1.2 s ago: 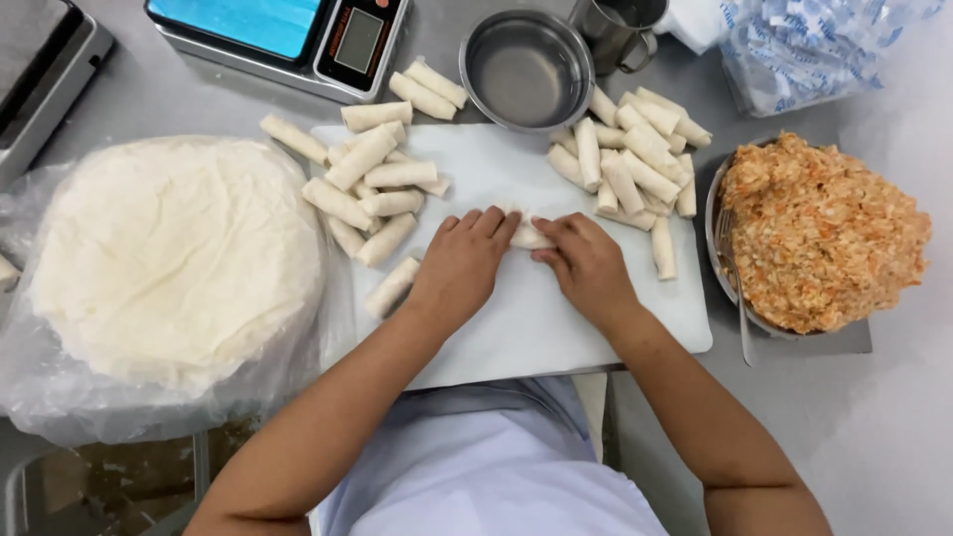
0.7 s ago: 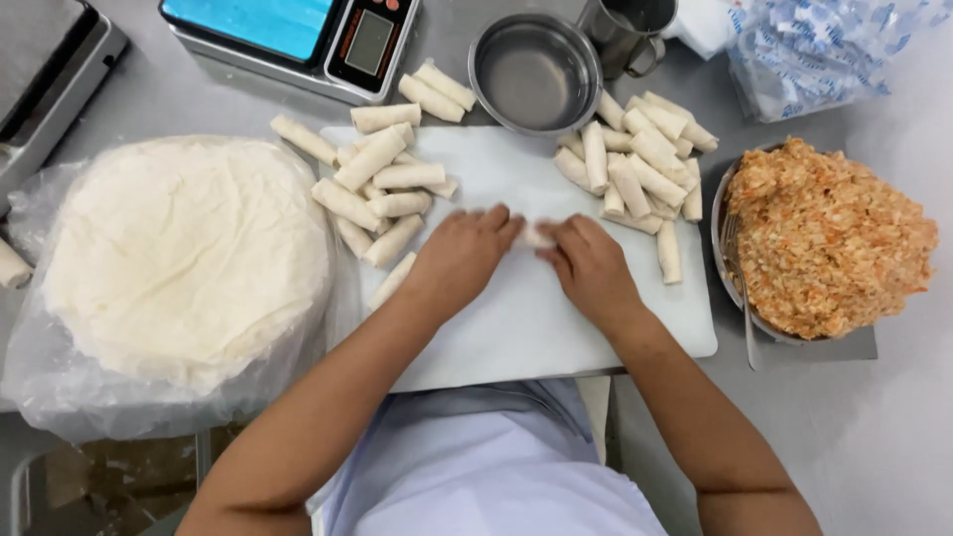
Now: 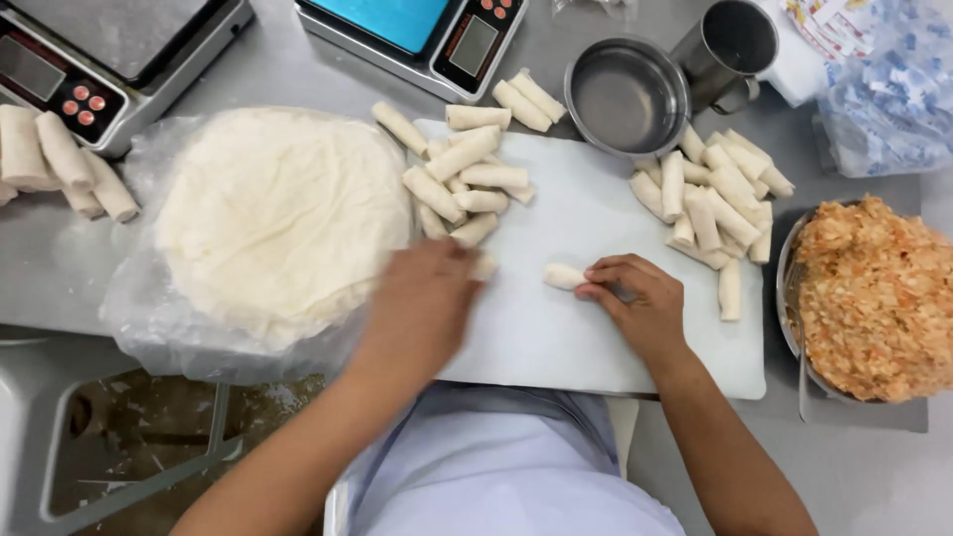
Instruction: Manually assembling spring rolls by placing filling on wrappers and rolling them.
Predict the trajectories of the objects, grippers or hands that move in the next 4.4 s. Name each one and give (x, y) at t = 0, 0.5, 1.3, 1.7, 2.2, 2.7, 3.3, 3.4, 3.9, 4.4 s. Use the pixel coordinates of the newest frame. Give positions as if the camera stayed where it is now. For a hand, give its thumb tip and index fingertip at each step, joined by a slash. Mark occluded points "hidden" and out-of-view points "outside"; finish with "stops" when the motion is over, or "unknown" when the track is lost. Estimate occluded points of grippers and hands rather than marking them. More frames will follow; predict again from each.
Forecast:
rolled spring roll: (572, 278) (470, 175) stops
thin spring roll wrapper: hidden (233, 248) (572, 279) (592, 283) (600, 278) (603, 279) (597, 278) (596, 279) (590, 261) (582, 247)
metal fork: (801, 339) (801, 339) (801, 339) (801, 339) (863, 335) (836, 375) (649, 312) (747, 328) (815, 328) (815, 328)
left hand: (477, 290)/(477, 262) (178, 225)/(177, 196) (516, 251)/(521, 237) (524, 275)/(536, 278) (588, 380)/(615, 337) (581, 372)/(614, 329) (562, 341)/(557, 338) (570, 320)/(566, 312) (576, 289)/(585, 284) (540, 270)/(556, 261)
right hand: (575, 287)/(584, 276) (365, 290)/(362, 251) (655, 253)/(660, 245) (633, 376)/(623, 365) (854, 427)/(849, 366) (860, 448)/(836, 446) (702, 362)/(670, 349) (762, 366)/(740, 372) (603, 297)/(612, 277) (594, 279)/(588, 269)

